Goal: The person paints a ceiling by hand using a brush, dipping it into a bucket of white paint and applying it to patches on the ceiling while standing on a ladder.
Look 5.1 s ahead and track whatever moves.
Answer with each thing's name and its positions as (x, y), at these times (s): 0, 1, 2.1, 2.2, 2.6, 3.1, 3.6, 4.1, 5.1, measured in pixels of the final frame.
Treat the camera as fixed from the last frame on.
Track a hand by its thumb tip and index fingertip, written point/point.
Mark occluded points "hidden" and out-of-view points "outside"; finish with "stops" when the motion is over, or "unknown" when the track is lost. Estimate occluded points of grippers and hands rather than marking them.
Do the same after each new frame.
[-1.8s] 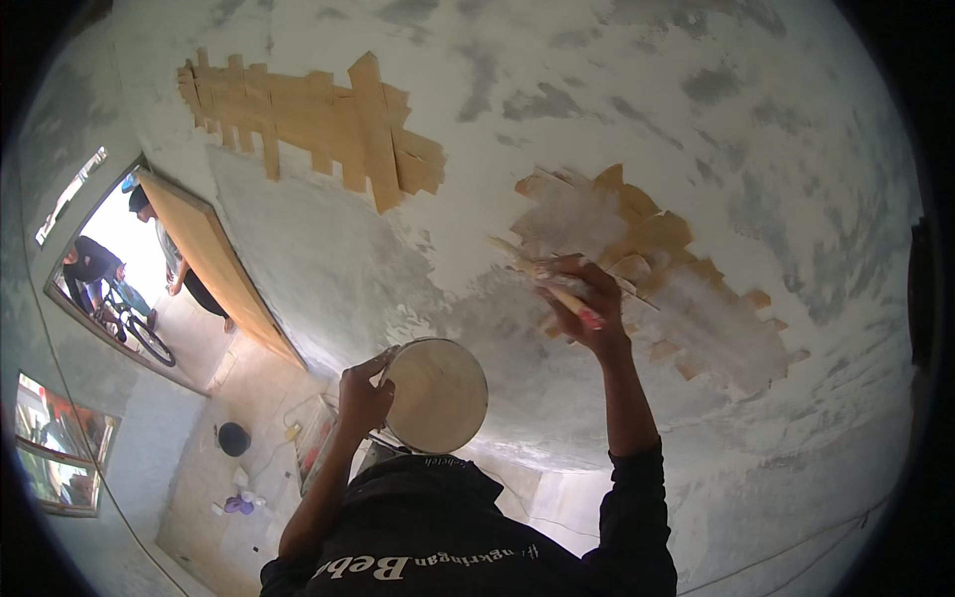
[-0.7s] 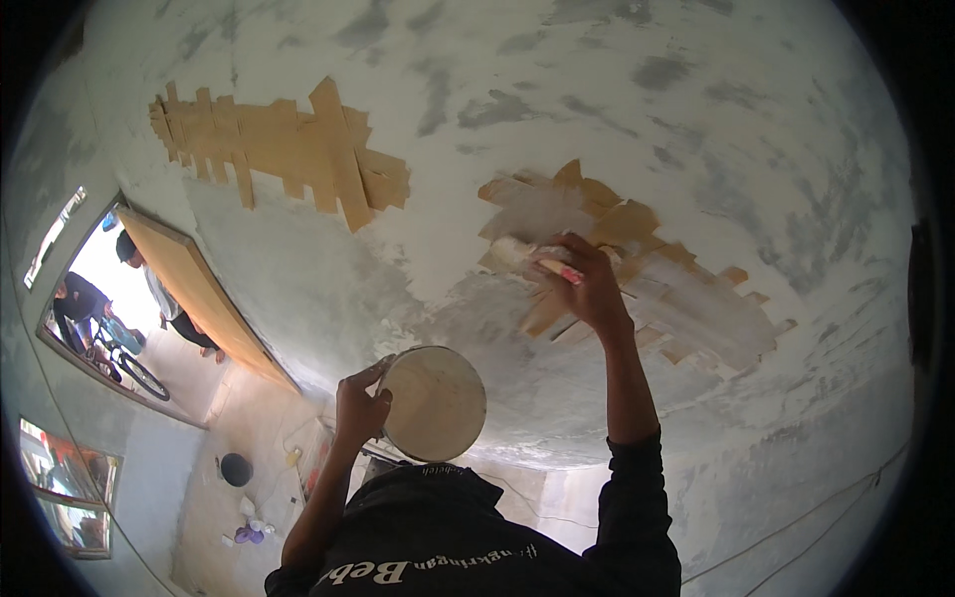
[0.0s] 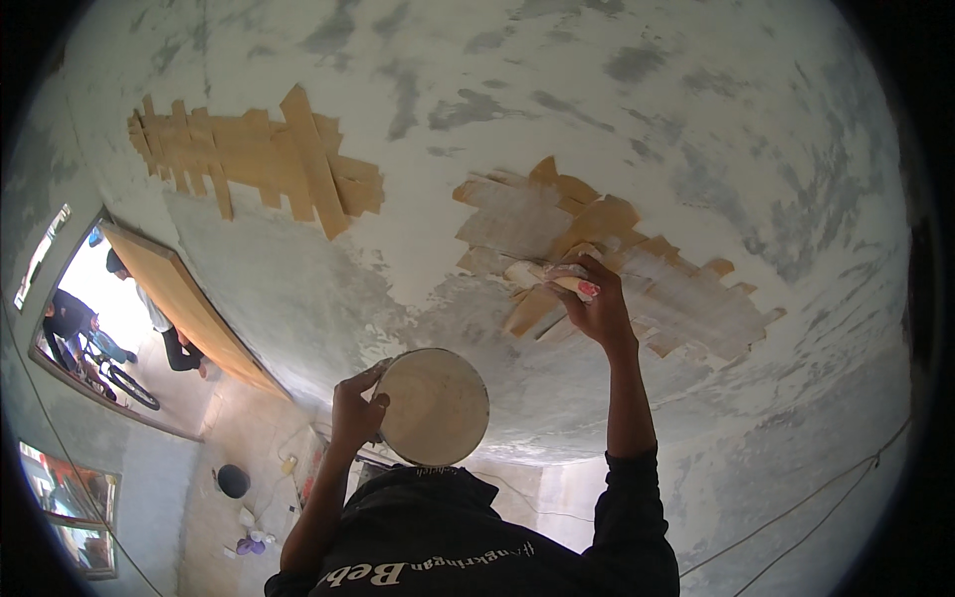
small round paint bucket: (433, 406) (433, 413) (436, 405) (437, 405) (436, 406) (449, 404) (441, 401) (414, 413) (434, 436)
wooden paintbrush with red tip: (551, 278) (603, 253) (575, 206) (582, 198) (656, 218) (646, 235) (640, 305) (425, 400) (408, 422)
left hand: (382, 401)/(388, 365) (382, 405)/(390, 370) (385, 397)/(393, 358) (384, 397)/(392, 359) (384, 400)/(392, 363) (396, 394)/(408, 355) (388, 394)/(396, 355) (369, 403)/(373, 369) (390, 416)/(403, 383)
right hand: (551, 289)/(550, 277) (601, 261)/(606, 249) (571, 219)/(573, 202) (576, 210)/(579, 192) (643, 220)/(654, 208) (639, 238)/(643, 227) (619, 309)/(634, 301) (420, 406)/(417, 399) (404, 424)/(404, 425)

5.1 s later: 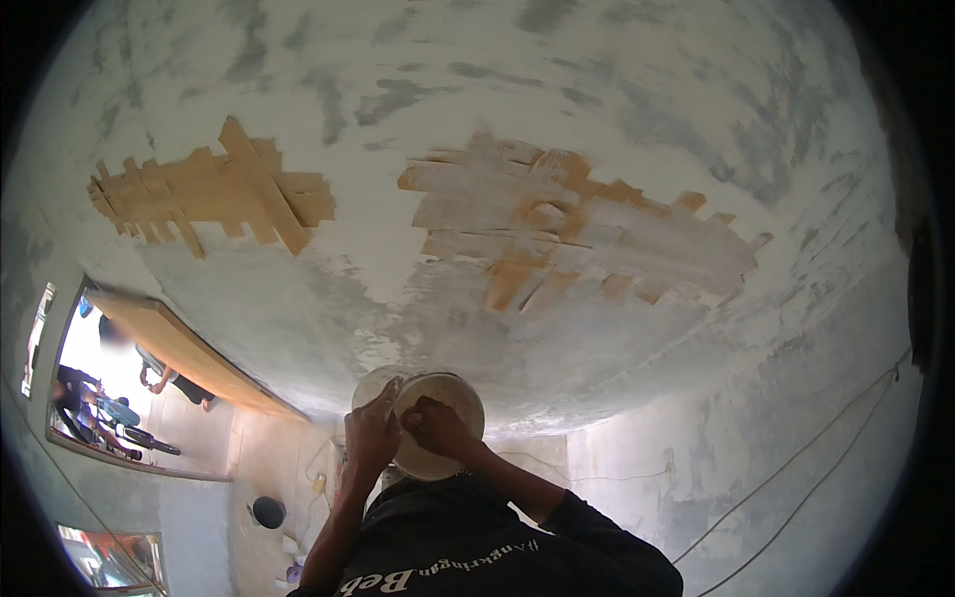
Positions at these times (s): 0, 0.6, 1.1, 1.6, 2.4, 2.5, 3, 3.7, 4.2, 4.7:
small round paint bucket: (437, 427) (452, 435) (459, 429) (488, 351) (480, 315) (475, 315) (492, 311) (528, 291) (508, 307) (508, 320)
wooden paintbrush with red tip: (412, 418) (434, 412) (441, 407) (645, 228) (612, 156) (643, 142) hidden (700, 126) (757, 29) (625, 198)
left hand: (390, 415)/(396, 380) (406, 415)/(411, 394) (411, 403)/(420, 377) (419, 330)/(439, 289) (395, 287)/(425, 236) (388, 282)/(416, 229) (404, 276)/(431, 219) (444, 249)/(485, 198) (426, 269)/(457, 216) (441, 284)/(465, 237)
right hand: (409, 421)/(409, 422) (430, 416)/(424, 404) (437, 416)/(430, 407) (621, 241)/(626, 219) (626, 183)/(611, 148) (645, 162)/(634, 134) unknown

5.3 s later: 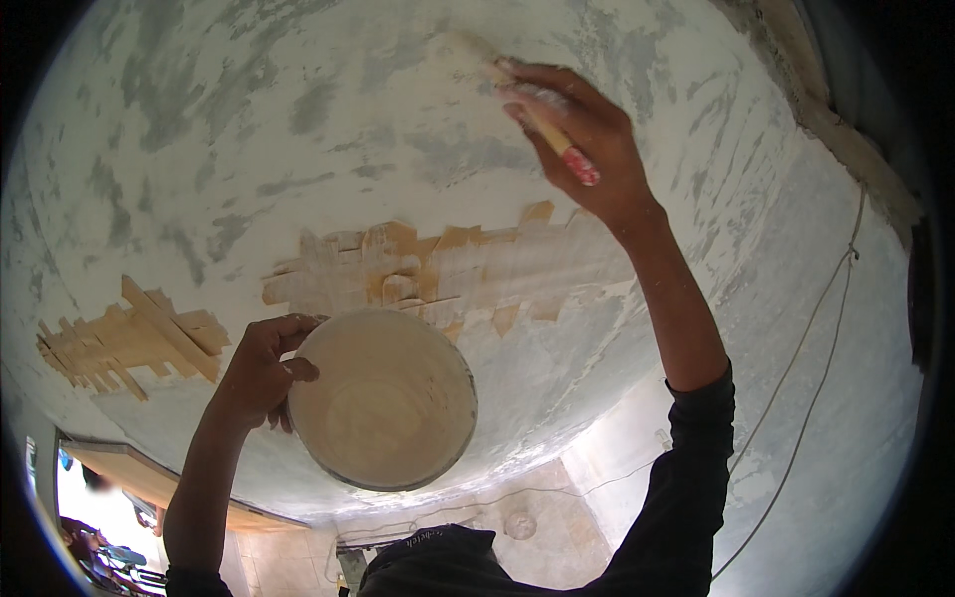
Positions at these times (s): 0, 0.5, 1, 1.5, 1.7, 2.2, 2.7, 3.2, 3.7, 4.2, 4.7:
small round paint bucket: (382, 400) (364, 388) (341, 397) (319, 399) (319, 407) (269, 442) (272, 484) (335, 548) (352, 564) (376, 577) (368, 574)
wooden paintbrush with red tip: (525, 107) (449, 212) (434, 120) (361, 250) (367, 88) (344, 186) (324, 442) (339, 528) (358, 553) (366, 554) (359, 560)
left hand: (310, 375)/(324, 333) (295, 371)/(306, 328) (275, 389)/(283, 345) (253, 396)/(258, 345) (250, 393)/(257, 345) (215, 408)/(223, 376) (221, 471)/(217, 446) (309, 560)/(295, 550) (346, 581)/(325, 576) outside outside
right hand: (522, 115)/(512, 92) (438, 226)/(417, 205) (425, 123)/(404, 111) (377, 270)/(354, 252) (373, 97)/(349, 79) (357, 201)/(328, 179) (323, 452)/(314, 442) (339, 537)/(333, 531) (359, 560)/(360, 557) (369, 563)/(367, 558) (354, 565)/(351, 562)

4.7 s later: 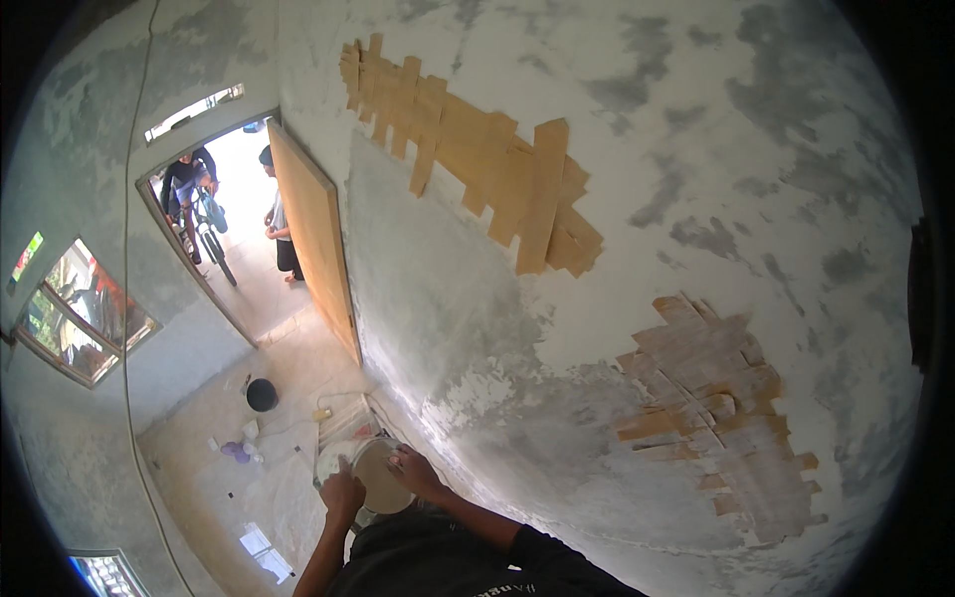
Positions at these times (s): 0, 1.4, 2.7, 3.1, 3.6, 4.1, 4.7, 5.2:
small round paint bucket: (384, 476) (430, 464) (495, 482) (512, 466) (529, 465) (555, 474) (550, 481) (559, 469)
wooden paintbrush with red tip: (394, 464) (404, 456) (497, 484) (566, 502) (577, 506) (611, 517) (625, 516) (695, 506)
left hand: (354, 481)/(338, 457) (390, 458)/(387, 427) (462, 457)/(473, 431) (474, 429)/(486, 408) (491, 433)/(504, 414) (521, 437)/(537, 418) (519, 440)/(541, 426) (528, 431)/(546, 412)
right hand: (387, 463)/(387, 457) (401, 449)/(402, 448) (494, 484)/(492, 476) (559, 511)/(570, 495) (566, 514)/(580, 499) (606, 523)/(619, 508) (620, 520)/(631, 507) (687, 505)/(703, 495)

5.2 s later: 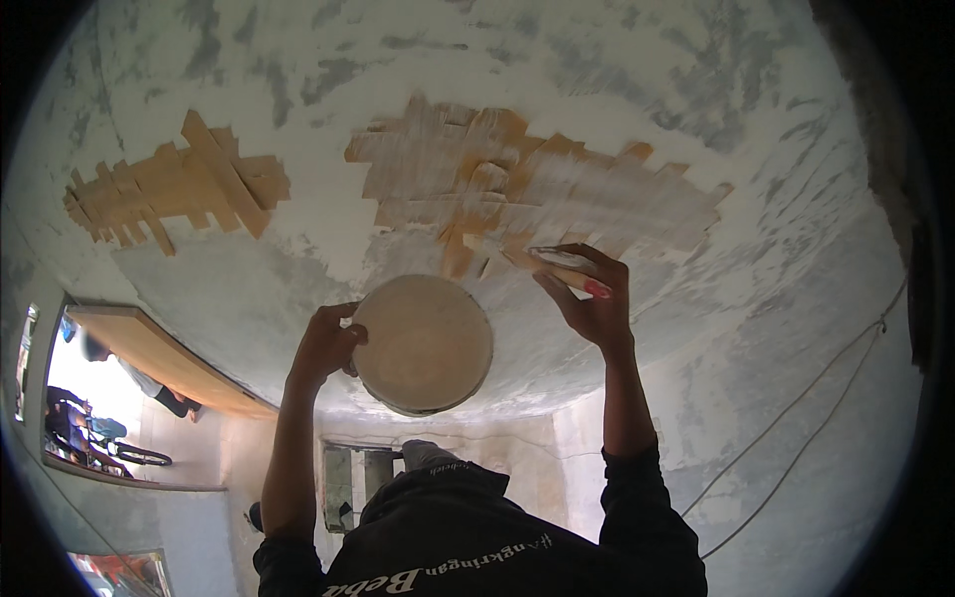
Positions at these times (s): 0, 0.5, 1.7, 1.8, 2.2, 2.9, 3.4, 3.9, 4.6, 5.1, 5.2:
small round paint bucket: (422, 345) (419, 346) (411, 358) (411, 359) (405, 362) (408, 366) (411, 362) (406, 363) (401, 361) stops
wooden paintbrush with red tip: (548, 269) (516, 216) (544, 138) (547, 146) (503, 232) (590, 205) (570, 192) (590, 233) (575, 200) (478, 263) (484, 251)
left hand: (362, 338)/(370, 313) (358, 339)/(367, 315) (353, 352)/(358, 329) (353, 355)/(357, 332) (349, 358)/(353, 336) (350, 360)/(356, 338) (353, 358)/(357, 332) (349, 362)/(350, 332) (346, 362)/(346, 332) stops
right hand: (539, 274)/(545, 254) (521, 229)/(522, 210) (544, 147)/(548, 126) (550, 158)/(555, 135) (508, 244)/(510, 226) (578, 212)/(580, 195) (579, 202)/(580, 186) (579, 233)/(580, 216) (577, 208)/(579, 192) (483, 276)/(483, 264) (490, 260)/(488, 246)

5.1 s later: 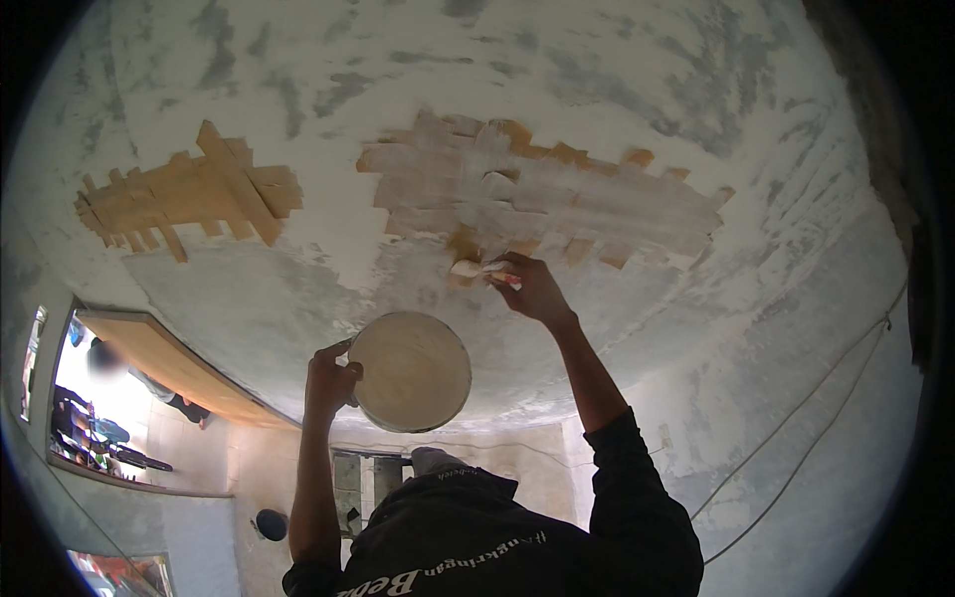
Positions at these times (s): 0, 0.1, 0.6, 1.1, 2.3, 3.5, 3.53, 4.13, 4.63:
small round paint bucket: (409, 372) (407, 371) (409, 373) (402, 374) (422, 380) (428, 389) stops
wooden paintbrush with red tip: (483, 270) (489, 259) (513, 255) (486, 275) (632, 229) (564, 301) (566, 297) (512, 323) (493, 325)
left hand: (356, 371)/(355, 344) (352, 372)/(351, 344) (354, 371)/(353, 344) (349, 371)/(345, 346) (369, 372)/(369, 344) (378, 387)/(378, 361) stops
right hand: (489, 283)/(488, 271) (495, 267)/(494, 254) (512, 264)/(514, 248) (491, 284)/(491, 273) (635, 242)/(640, 234) (558, 322)/(562, 313) (557, 320)/(561, 312) (511, 356)/(506, 336) (500, 351)/(494, 340)

